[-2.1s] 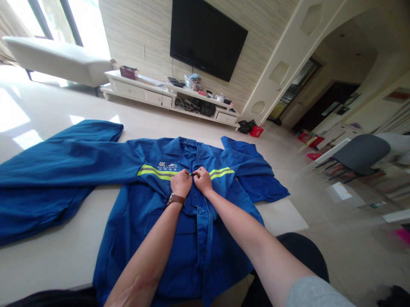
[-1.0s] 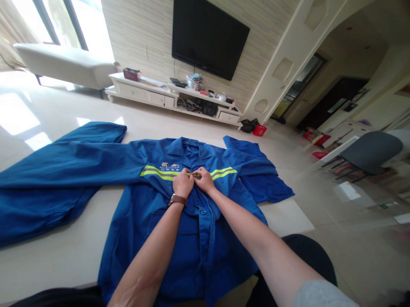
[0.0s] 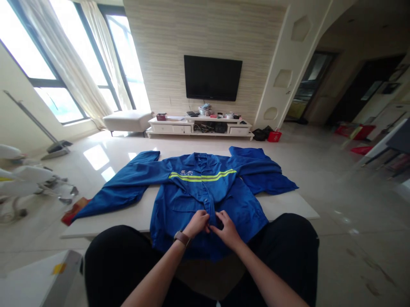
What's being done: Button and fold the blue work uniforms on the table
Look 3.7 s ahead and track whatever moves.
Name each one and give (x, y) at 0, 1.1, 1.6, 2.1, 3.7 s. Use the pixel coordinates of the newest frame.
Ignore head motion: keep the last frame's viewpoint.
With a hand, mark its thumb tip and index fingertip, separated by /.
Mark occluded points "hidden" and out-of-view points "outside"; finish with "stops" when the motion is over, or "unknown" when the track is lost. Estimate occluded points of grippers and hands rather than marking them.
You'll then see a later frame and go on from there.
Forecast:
left hand: (212, 215)/(209, 219) (210, 213)/(213, 210) (205, 210)/(204, 204) (204, 204)/(202, 210) (171, 221)/(177, 211)
right hand: (212, 225)/(211, 214) (215, 203)/(215, 197) (210, 210)/(208, 199) (208, 219)/(202, 214) (255, 211)/(251, 202)

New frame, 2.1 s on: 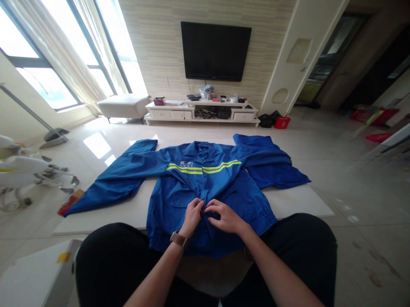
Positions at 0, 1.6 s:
left hand: (205, 201)/(202, 207) (168, 219)/(176, 207)
right hand: (209, 219)/(202, 213) (262, 208)/(257, 198)

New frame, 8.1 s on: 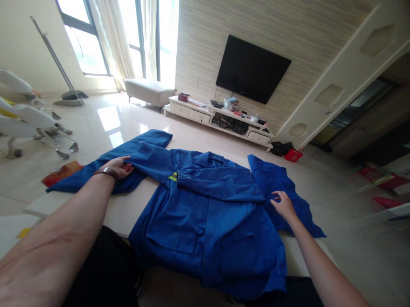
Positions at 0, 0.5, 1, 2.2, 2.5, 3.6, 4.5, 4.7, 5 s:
blue work jacket with reflective stripes: (208, 209) (210, 210) (212, 211) (208, 209) (205, 205) (203, 189) (217, 172) (217, 183) (210, 247)
right hand: (272, 199)/(272, 195) (268, 199)/(267, 196) (263, 200)/(261, 197) (259, 217)/(263, 213) (259, 197)/(260, 202) (237, 249)/(227, 215) (297, 188)/(289, 184) (312, 203)/(299, 201) (353, 297)/(339, 294)

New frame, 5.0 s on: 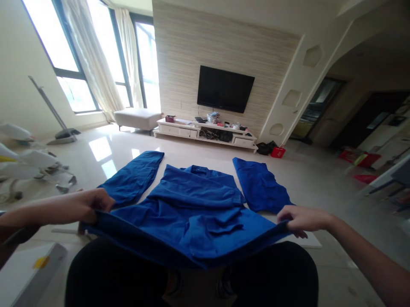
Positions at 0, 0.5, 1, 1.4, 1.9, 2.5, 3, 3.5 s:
blue work jacket with reflective stripes: (195, 215) (200, 197) (201, 205) (199, 207) (196, 215) (200, 214) (200, 218) (242, 206)
left hand: (91, 188)/(91, 186) (161, 154)/(158, 154) (171, 200)/(173, 192) (171, 201)/(173, 196) (148, 220)/(136, 216) (158, 204)/(160, 202) (153, 199)/(152, 195) (169, 160)/(170, 157)
right hand: (289, 228)/(284, 230) (255, 167)/(255, 175) (237, 207)/(236, 201) (231, 217)/(230, 208) (254, 277)/(235, 247) (260, 269)/(240, 245) (261, 259)/(247, 250) (313, 218)/(314, 208)

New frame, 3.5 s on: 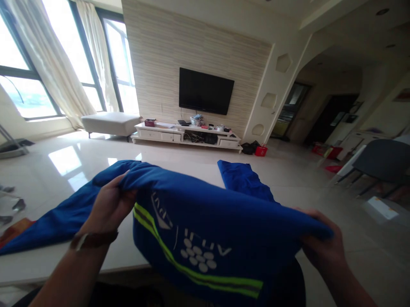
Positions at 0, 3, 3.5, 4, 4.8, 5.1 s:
blue work jacket with reflective stripes: (215, 229) (248, 188) stops
drink cup in a white plastic bag: hidden hidden hidden outside (236, 289) (236, 296)
left hand: (132, 176)/(132, 172) (184, 241)/(191, 228) stops

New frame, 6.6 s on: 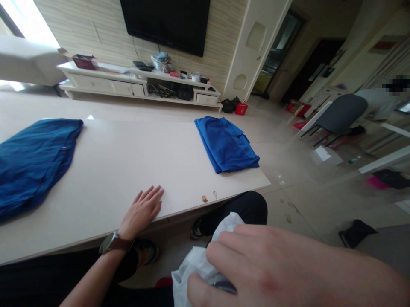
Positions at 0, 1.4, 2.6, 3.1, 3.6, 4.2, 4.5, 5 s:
blue work trousers: (35, 164) (35, 164) outside outside outside hidden hidden hidden
left hand: (159, 204)/(163, 191) (126, 194)/(128, 186) (90, 191)/(88, 189) (142, 177)/(141, 185) (169, 192)/(168, 203) (142, 212)/(160, 197) (135, 208)/(165, 198) (103, 207)/(112, 207)

